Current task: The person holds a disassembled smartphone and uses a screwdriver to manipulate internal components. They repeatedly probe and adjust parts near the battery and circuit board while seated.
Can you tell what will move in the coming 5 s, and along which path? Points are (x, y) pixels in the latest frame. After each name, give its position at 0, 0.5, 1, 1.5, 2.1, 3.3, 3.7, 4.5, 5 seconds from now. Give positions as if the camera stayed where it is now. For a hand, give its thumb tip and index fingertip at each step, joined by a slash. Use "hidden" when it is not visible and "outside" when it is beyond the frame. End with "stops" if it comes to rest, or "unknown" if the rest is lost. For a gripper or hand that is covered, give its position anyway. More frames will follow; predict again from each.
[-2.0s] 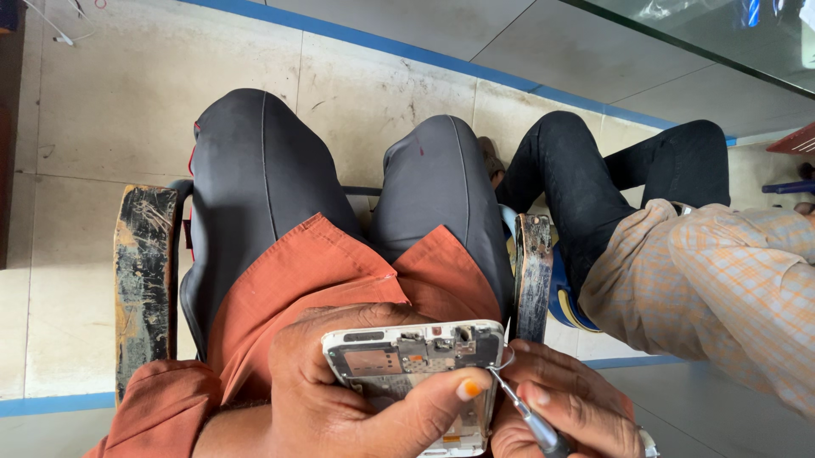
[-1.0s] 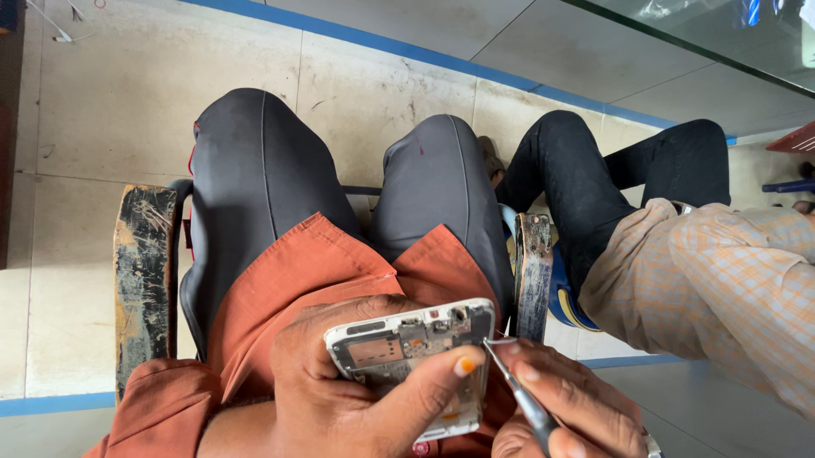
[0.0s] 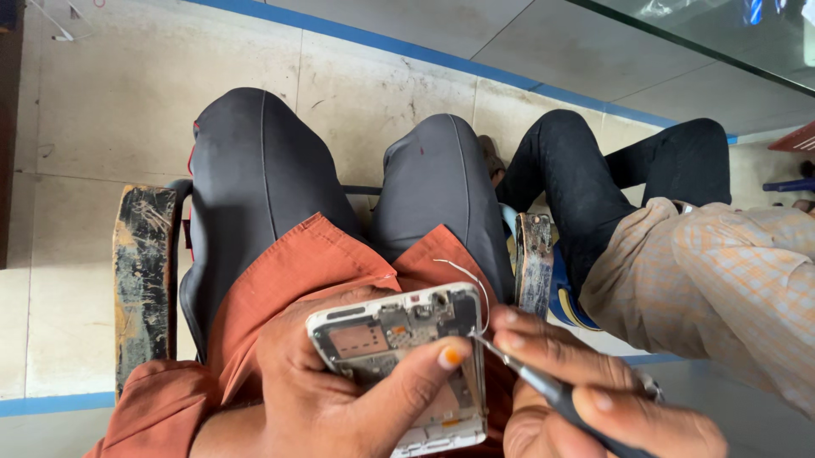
disassembled white smartphone: (407, 369) (411, 368) (411, 368) (409, 360) (404, 345) (404, 360) (402, 354) (398, 349) (403, 354)
black and silver screwdriver: (563, 398) (545, 421) (543, 413) (526, 411) (498, 401) (527, 409) (517, 404) (531, 400) (576, 430)
left hand: (451, 354)/(439, 332) (458, 358)/(441, 346) (452, 358)/(437, 341) (450, 350)/(440, 335) (451, 341)/(435, 313) (450, 352)/(437, 325) (447, 350)/(435, 322) (443, 344)/(438, 314) (447, 342)/(437, 328)
right hand: (576, 423)/(574, 379) (559, 419)/(500, 352) (563, 416)/(518, 356) (551, 419)/(520, 354) (496, 402)/(517, 378) (531, 430)/(579, 424) (500, 410)/(550, 413) (505, 405)/(512, 342) (606, 448)/(615, 389)

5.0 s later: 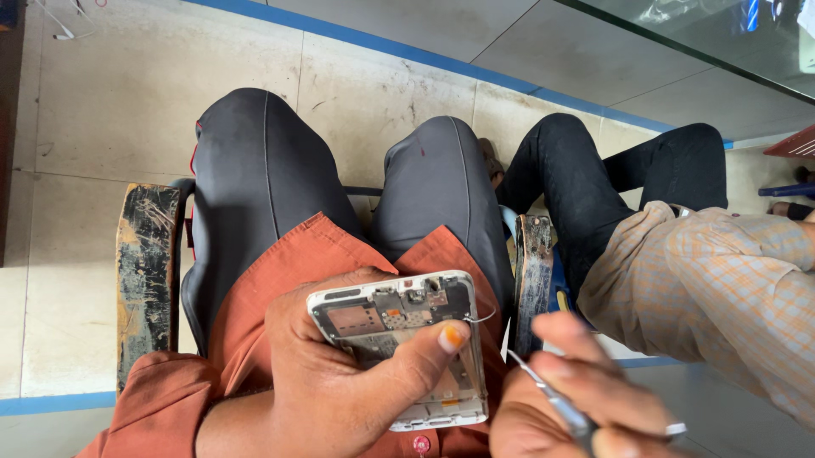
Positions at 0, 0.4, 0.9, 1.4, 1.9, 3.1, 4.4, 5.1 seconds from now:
black and silver screwdriver: (579, 425) (603, 405) (513, 405) (512, 410) (514, 404) (517, 399) (583, 400) (556, 346)
right hand: (610, 443)/(619, 384) (612, 434)/(626, 392) (543, 435)/(526, 387) (539, 440)/(522, 384) (485, 431)/(524, 410) (486, 421)/(527, 409) outside/(684, 417) (482, 354)/(490, 331)

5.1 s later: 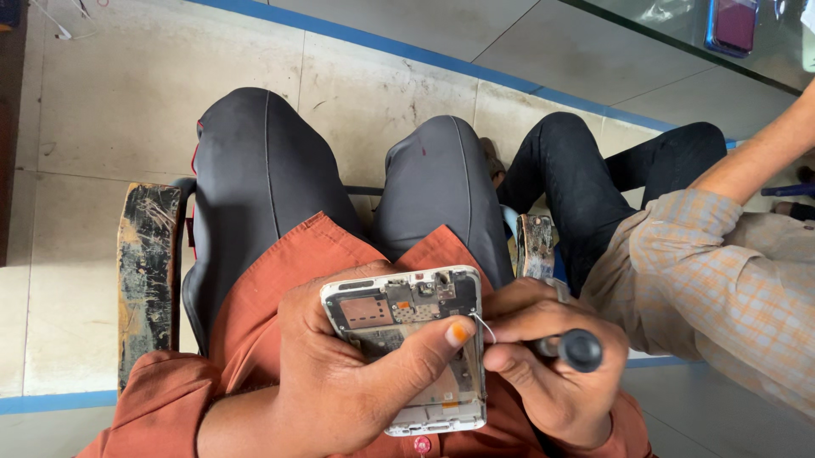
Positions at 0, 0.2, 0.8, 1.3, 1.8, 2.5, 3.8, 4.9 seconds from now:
disassembled white smartphone: (413, 349) (413, 346) (414, 347) (409, 338) (412, 334) (432, 310) (481, 216) (467, 213)
black and silver screwdriver: (555, 346) (581, 371) (544, 416) (516, 428) (507, 426) (593, 400) (606, 358) (536, 259)
left hand: (456, 333)/(449, 320) (454, 329)/(448, 316) (452, 334)/(449, 320) (450, 320)/(444, 307) (465, 315)/(456, 304) (488, 282)/(470, 269) (552, 210)/(503, 192) (520, 194)/(480, 172)
right hand: (482, 353)/(489, 331) (512, 332)/(539, 313) (481, 351)/(502, 333) (467, 349)/(487, 330) (467, 349)/(480, 331) (506, 342)/(526, 294) (535, 272)/(580, 242) (557, 237)/(507, 223)

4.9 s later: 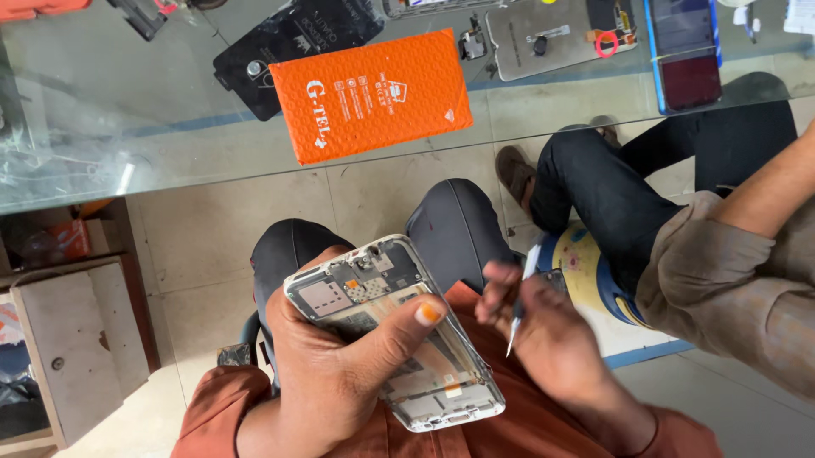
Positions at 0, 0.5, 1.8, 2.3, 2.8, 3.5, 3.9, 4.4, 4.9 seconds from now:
disassembled white smartphone: (397, 333) (396, 329) (415, 353) (412, 357) (412, 356) (413, 361) stops
black and silver screwdriver: (521, 303) (545, 333) (608, 367) (591, 372) (592, 393) (557, 396) (594, 389) (607, 404) (569, 410)
left hand: (432, 311)/(405, 297) (433, 307)/(409, 292) (456, 344)/(439, 330) (449, 346)/(433, 331) (448, 343)/(431, 330) (454, 350)/(442, 331) (454, 350)/(440, 333) (456, 352)/(441, 335) (456, 355)/(446, 339)
right hand: (534, 281)/(491, 275) (519, 354)/(508, 333) (605, 417)/(554, 377) (581, 395)/(543, 355) (526, 369)/(487, 361) (513, 404)/(509, 365) (576, 397)/(560, 363) (575, 417)/(558, 378) (534, 428)/(524, 383)

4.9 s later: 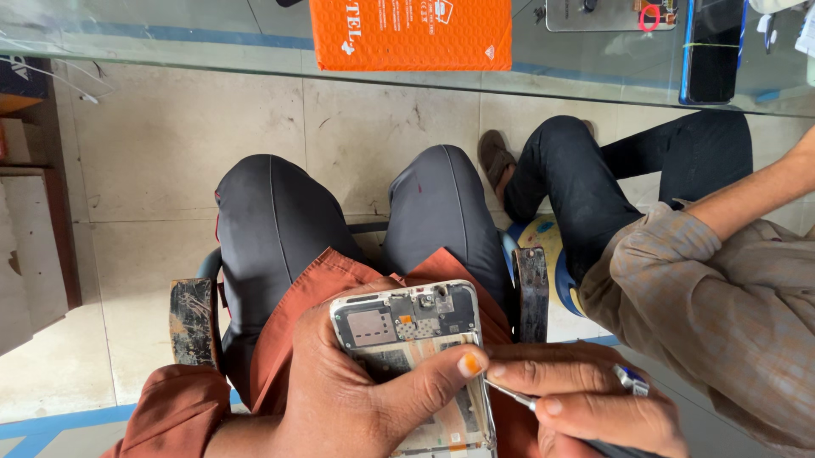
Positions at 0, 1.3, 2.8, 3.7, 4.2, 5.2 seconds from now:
black and silver screwdriver: (599, 441) (607, 439) (609, 442) (614, 438) (593, 440) (559, 432)
left hand: (472, 363)/(459, 341) (470, 367)/(452, 346) (469, 371)/(452, 357) (474, 368)/(451, 356) (467, 375)/(448, 360) (470, 365)/(445, 349)
right hand: (547, 453)/(550, 404) (560, 439)/(554, 401) (571, 423)/(562, 373) (543, 370)/(526, 347) (555, 440)/(591, 414) (508, 421)/(514, 379)

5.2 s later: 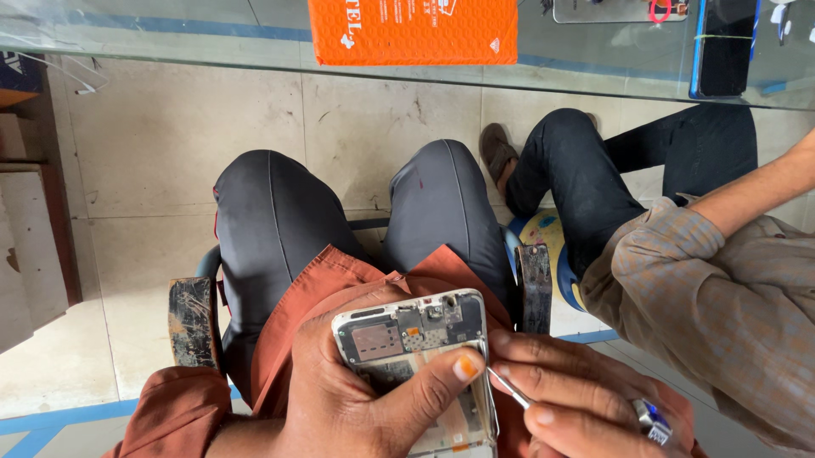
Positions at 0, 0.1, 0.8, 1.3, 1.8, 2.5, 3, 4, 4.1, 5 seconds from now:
black and silver screwdriver: (563, 435) (540, 425) (603, 444) (563, 439) (602, 443) (554, 433) (572, 432) (569, 434) (569, 435) (562, 430)
left hand: (474, 368)/(449, 351) (477, 361)/(452, 345) (471, 381)/(462, 361) (470, 388)/(460, 366) (467, 378)/(454, 364) (482, 379)/(464, 357) (464, 385)/(452, 357) (470, 388)/(449, 370) (468, 388)/(448, 369) (471, 383)/(468, 360)
right hand: (512, 424)/(518, 381) (523, 426)/(536, 395) (572, 447)/(575, 399) (530, 419)/(550, 377) (555, 422)/(584, 397) (529, 450)/(534, 420) (568, 438)/(573, 406) (584, 440)/(588, 407) outside/(566, 436) (557, 437)/(572, 408)

